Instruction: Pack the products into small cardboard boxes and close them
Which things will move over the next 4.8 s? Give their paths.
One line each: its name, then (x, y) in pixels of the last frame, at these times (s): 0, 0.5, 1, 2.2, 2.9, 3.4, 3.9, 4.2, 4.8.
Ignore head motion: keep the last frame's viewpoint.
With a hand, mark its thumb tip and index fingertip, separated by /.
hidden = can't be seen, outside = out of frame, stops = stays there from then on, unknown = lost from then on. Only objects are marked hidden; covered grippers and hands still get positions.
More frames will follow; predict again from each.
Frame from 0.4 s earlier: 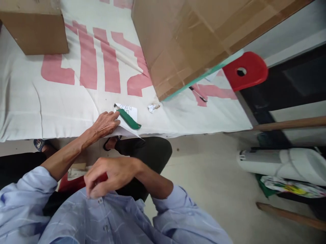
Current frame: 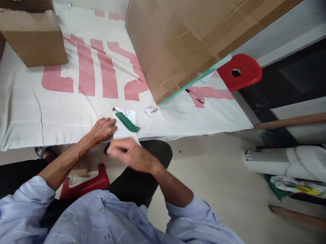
green utility knife: (127, 122) (142, 106) (121, 118) (114, 126) stops
white paper sheet with stickers: (125, 126) (124, 119) stops
small cardboard box with white label: (79, 168) (79, 168) (79, 168) hidden (77, 164) (71, 189) (58, 192) (58, 146) (57, 143)
left hand: (112, 129)/(112, 131) (114, 124)/(114, 126) (75, 130)/(86, 123) unknown
right hand: (109, 149)/(110, 153) (140, 118)/(140, 117) (123, 126)/(126, 122) unknown

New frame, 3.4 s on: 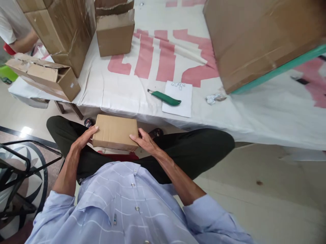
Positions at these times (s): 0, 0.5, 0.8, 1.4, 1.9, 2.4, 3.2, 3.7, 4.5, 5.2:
green utility knife: (165, 98) (165, 98) (165, 98) (165, 98) (165, 98) (165, 98) hidden hidden hidden (166, 87)
small cardboard box with white label: (116, 132) (117, 116) (120, 90) (120, 87) (117, 90) (116, 90) (103, 75) (99, 65) (131, 52) (129, 54)
left hand: (99, 127)/(101, 127) (89, 105)/(99, 114) (95, 86)/(98, 100) (99, 92)/(97, 77) (99, 86)/(99, 84) (99, 87)/(99, 88) (103, 89)/(104, 91) (103, 92)/(107, 83) (113, 83)/(113, 88) (108, 76)/(108, 78)
right hand: (129, 136)/(133, 134) (149, 105)/(139, 105) (138, 81)/(141, 91) (142, 71)/(137, 87) (132, 83)/(133, 84) (128, 83)/(133, 74) (129, 72)/(130, 76) (129, 73)/(130, 78) (119, 75)/(117, 79) (165, 101)/(168, 100)

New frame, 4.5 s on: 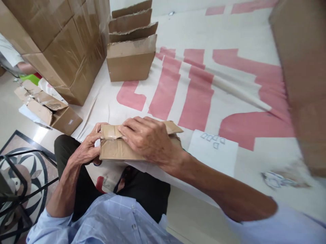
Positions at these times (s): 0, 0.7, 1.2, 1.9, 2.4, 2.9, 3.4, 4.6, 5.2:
green utility knife: hidden (189, 153) (196, 140) (128, 135) (157, 165) (159, 158) (170, 174) stops
small cardboard box with white label: (133, 144) (130, 137) (127, 141) (126, 142) (129, 139) (120, 133) (117, 130) (122, 138) (128, 144)
left hand: (111, 146)/(114, 146) (108, 134)/(108, 132) (105, 136)/(110, 128) (107, 138)/(114, 125) (110, 138)/(114, 119) (106, 132)/(105, 108) (102, 144)/(101, 113) (102, 140)/(100, 134) (88, 128)/(88, 124)
right hand: (122, 132)/(120, 135) (188, 159)/(193, 158) (199, 143)/(199, 144) (136, 136)/(147, 137) (161, 166)/(160, 159) (164, 161)/(163, 155) (152, 145)/(139, 139) (189, 116)/(192, 98) (148, 127)/(135, 109)

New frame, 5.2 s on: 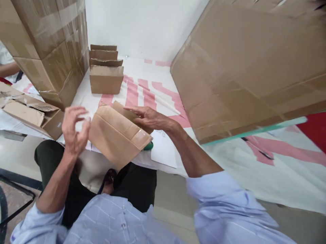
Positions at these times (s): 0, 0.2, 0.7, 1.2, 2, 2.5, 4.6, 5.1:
small cardboard box with white label: (120, 136) (117, 137) (122, 133) (125, 132) (125, 132) (125, 132) (124, 122) (123, 122)
yellow snack box: (122, 127) (122, 127) (122, 127) (121, 126) (135, 105) (115, 85) (196, 119) (210, 114)
left hand: (91, 121)/(92, 118) (93, 107)/(96, 107) (104, 135)/(106, 119) (108, 138)/(107, 114) (107, 124)/(102, 101) (103, 92)/(96, 80) (109, 134)/(103, 105) (110, 132)/(103, 104)
right hand: (132, 122)/(121, 111) (133, 121)/(118, 113) (126, 117)/(122, 115) (127, 133)/(128, 127) (147, 94)/(147, 94) (132, 85)/(127, 82) (195, 126)/(202, 127) (206, 125)/(212, 126)

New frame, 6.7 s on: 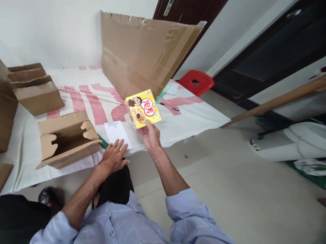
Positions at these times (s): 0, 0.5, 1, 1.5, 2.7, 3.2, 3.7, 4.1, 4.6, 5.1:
small cardboard box with white label: (69, 141) (69, 141) (69, 141) (69, 141) (69, 141) (80, 139) (69, 143) (67, 144) (71, 146) (71, 147)
yellow snack box: (143, 109) (134, 114) (128, 121) (126, 114) (47, 119) stops
left hand: (127, 162)/(126, 147) (123, 163)/(122, 147) (120, 163)/(121, 147) (119, 164)/(121, 147) (52, 174)/(33, 159) (73, 165)/(48, 136) (77, 162)/(46, 135) (79, 155)/(54, 132) (83, 153)/(60, 133) (81, 155)/(60, 135)
right hand: (145, 121)/(143, 122) (135, 122)/(137, 125) (129, 127)/(133, 131) (129, 123)/(132, 124) (62, 111)/(66, 109) unknown

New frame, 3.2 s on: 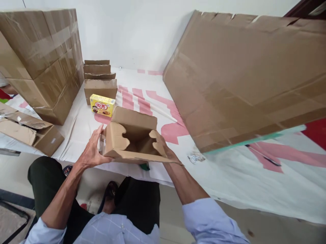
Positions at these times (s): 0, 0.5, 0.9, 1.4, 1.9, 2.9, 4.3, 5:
small cardboard box with white label: (133, 139) (130, 140) (129, 141) (133, 145) (132, 147) stops
left hand: (113, 159)/(102, 122) (123, 160)/(109, 123) (129, 155)/(119, 123) (135, 155)/(126, 127) (132, 156)/(124, 129) (128, 156)/(122, 130) stops

